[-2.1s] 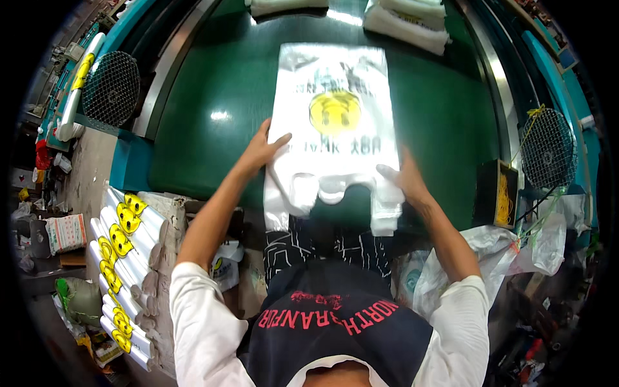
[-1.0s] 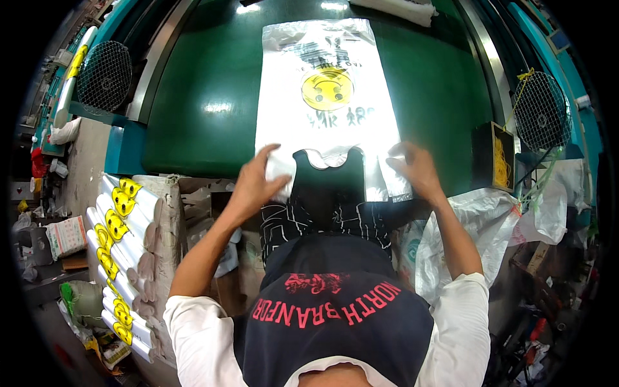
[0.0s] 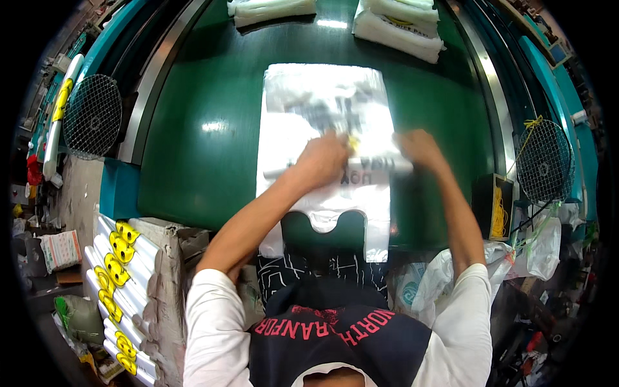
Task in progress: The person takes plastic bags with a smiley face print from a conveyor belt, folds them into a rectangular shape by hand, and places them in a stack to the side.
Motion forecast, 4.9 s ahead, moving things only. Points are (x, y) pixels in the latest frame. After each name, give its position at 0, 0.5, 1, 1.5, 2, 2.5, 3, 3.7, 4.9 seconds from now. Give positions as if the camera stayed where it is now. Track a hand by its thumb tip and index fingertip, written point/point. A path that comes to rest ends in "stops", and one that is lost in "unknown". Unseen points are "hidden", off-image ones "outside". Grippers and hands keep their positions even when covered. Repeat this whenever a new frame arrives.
bundle of smiley face plastic bags: (334, 135) (336, 187) (334, 185) (334, 185) (377, 233) (402, 214) (307, 271) (116, 295) (107, 301)
bundle of smiley face plastic bags: hidden (321, 137) (321, 137) (321, 137) (321, 137) (321, 137) (321, 137) (328, 151) (316, 166)
left hand: (337, 178)/(351, 149) (338, 210)/(334, 184) (292, 180)/(285, 173) (326, 171)/(303, 163) (349, 220)/(353, 213) (370, 205)/(385, 201) (292, 265)/(280, 248) (102, 295)/(95, 295) (268, 190)/(266, 184)
right hand: (391, 138)/(403, 151) (387, 188)/(385, 175) (367, 176)/(382, 169) (497, 191)/(498, 188) (503, 196)/(504, 193) (487, 198)/(489, 191) (507, 239)/(447, 236) (341, 208)/(342, 194) (369, 172)/(381, 145)

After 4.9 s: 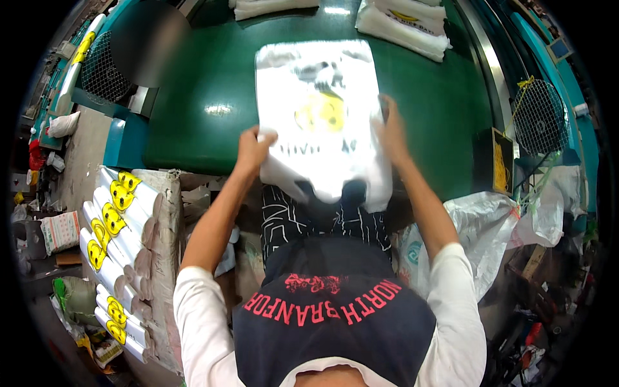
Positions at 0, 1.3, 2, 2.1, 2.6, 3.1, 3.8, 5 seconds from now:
bundle of smiley face plastic bags: (321, 118) (318, 108) (319, 102) (328, 117) (330, 142) (332, 133) (349, 141) (191, 191)
left hand: (274, 136)/(272, 133) (312, 169)/(319, 133) (328, 128)/(339, 105) (334, 152)/(348, 125) (332, 176)/(338, 145) (301, 128)/(292, 119) (336, 133)/(330, 142) (180, 195)/(190, 191)
right hand: (372, 121)/(382, 98) (351, 163)/(338, 126) (362, 96)/(376, 105) (379, 98)/(390, 106) (383, 148)/(381, 128) (366, 132)/(375, 125) (497, 160)/(500, 159) (350, 181)/(332, 153)

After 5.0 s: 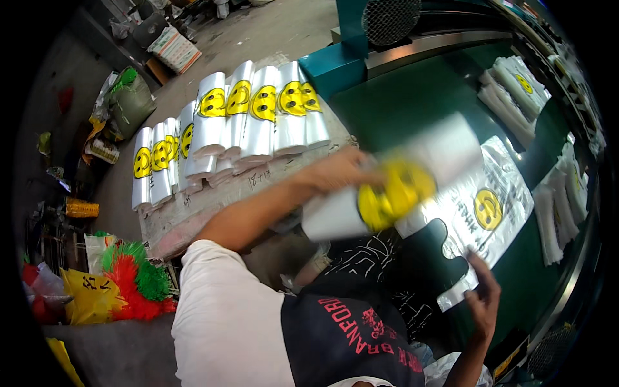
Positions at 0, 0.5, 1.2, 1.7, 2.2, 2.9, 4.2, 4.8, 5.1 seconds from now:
bundle of smiley face plastic bags: (395, 189) (287, 114) (285, 110) (285, 110) (285, 110) (285, 110) hidden hidden hidden
bundle of smiley face plastic bags: (482, 211) (482, 211) (480, 225) (475, 224) (482, 217) (464, 255) (457, 261) (480, 329) (407, 228)
left hand: (376, 176)/(372, 177) (281, 112)/(287, 86) (438, 223)/(445, 222) (430, 262)/(461, 249) (464, 246)/(482, 244) (445, 273)/(466, 265) (472, 254)/(455, 257) (466, 310)/(469, 303) (403, 215)/(393, 213)
right hand: (471, 293)/(475, 265) (447, 319)/(477, 291) (473, 303)/(469, 291) (470, 257)/(477, 254) (495, 251)/(492, 262) (481, 286)/(493, 272) (514, 357)/(513, 362) (507, 326)/(507, 306) (469, 310)/(470, 282)

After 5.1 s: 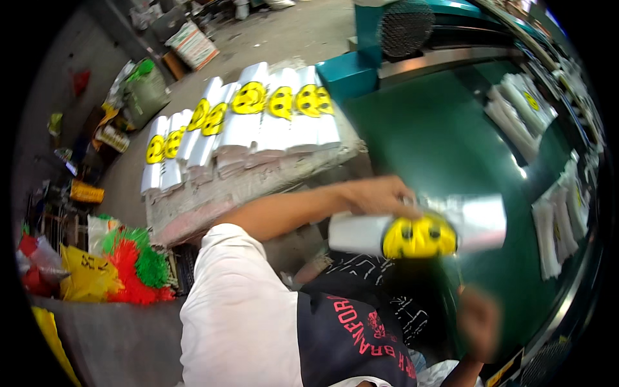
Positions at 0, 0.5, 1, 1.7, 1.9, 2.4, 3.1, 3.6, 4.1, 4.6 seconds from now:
bundle of smiley face plastic bags: (419, 230) (240, 106) hidden hidden hidden hidden hidden hidden hidden hidden
bundle of smiley face plastic bags: hidden (557, 236) (544, 234) (487, 271) (495, 276) (523, 241) (504, 232) (507, 244) (503, 233) (496, 252)
left hand: (416, 216)/(407, 215) (241, 76)/(235, 65) (454, 205)/(474, 187) (433, 244)/(455, 241) (453, 250)/(466, 247) (555, 158)/(548, 140) (468, 209)/(484, 200) (468, 251)/(469, 239) (460, 260)/(482, 245) (466, 275)/(490, 270)
right hand: (472, 314)/(474, 288) (529, 257)/(552, 245) (522, 251)/(522, 250) (458, 327)/(493, 318) (484, 321)/(496, 314) (574, 269)/(571, 257) (475, 284)/(508, 274) (484, 307)/(491, 303) (492, 277)/(497, 269) (518, 269)/(515, 274)

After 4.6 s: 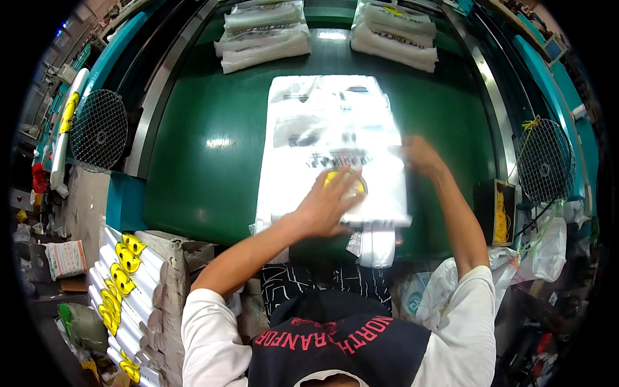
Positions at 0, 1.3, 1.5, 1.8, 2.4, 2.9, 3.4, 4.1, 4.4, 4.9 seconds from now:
bundle of smiley face plastic bags: (343, 174) (338, 179) (339, 186) (352, 218) (420, 254) (362, 256) (239, 289) (127, 273) stops
bundle of smiley face plastic bags: hidden (320, 145) (320, 145) (320, 145) (320, 145) (320, 145) (320, 145) (320, 163) (326, 164) (331, 176)
left hand: (346, 219)/(361, 187) (329, 185)/(319, 155) (332, 195)/(321, 172) (345, 228)/(344, 223) (400, 266)/(400, 252) (336, 295)/(345, 252) (242, 286)/(237, 275) (228, 210)/(216, 187) (278, 187)/(277, 174) (297, 236)/(295, 217)
right hand: (390, 146)/(395, 149) (478, 170)/(481, 168) (493, 211)/(496, 209) (505, 207)/(506, 203) (429, 243)/(429, 226) (364, 259)/(360, 250) (357, 292)/(327, 264) (333, 202)/(328, 182) (334, 204)/(328, 189) (402, 240)/(397, 216)

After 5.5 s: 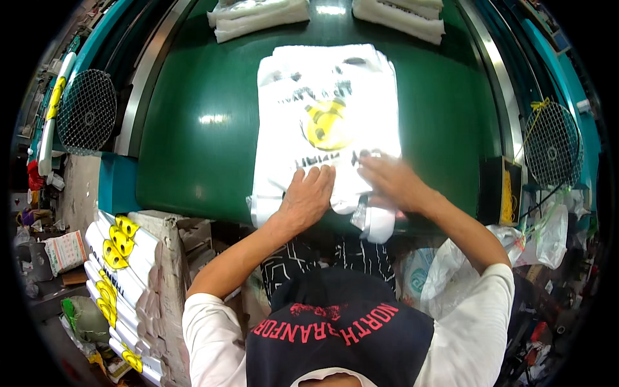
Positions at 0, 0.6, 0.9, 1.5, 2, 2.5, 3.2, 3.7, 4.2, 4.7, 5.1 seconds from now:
bundle of smiley face plastic bags: (327, 131) (347, 163) (338, 174) (340, 167) (349, 173) (402, 200) (313, 264) (113, 274) stops
stack of smiley face plastic bags: hidden hidden (326, 113) (326, 113) (326, 113) (326, 113) (326, 113) (335, 126) (333, 122) (328, 117) (344, 113)
left hand: (325, 193)/(328, 171) (359, 217)/(369, 177) (337, 198)/(331, 173) (311, 170)/(306, 152) (345, 174)/(321, 162) (384, 208)/(378, 195) (301, 266)/(291, 243) (99, 271)/(84, 273) (295, 153)/(258, 126) (281, 160)/(261, 147) (313, 126)/(311, 112)
right hand: (371, 191)/(364, 169) (390, 120)/(389, 118) (395, 165)/(388, 151) (371, 152)/(386, 149) (504, 182)/(507, 184) (517, 187)/(517, 184) (494, 240)/(441, 218) (336, 194)/(342, 175) (343, 193)/(341, 168) (362, 200)/(382, 162) (386, 170)/(413, 133)

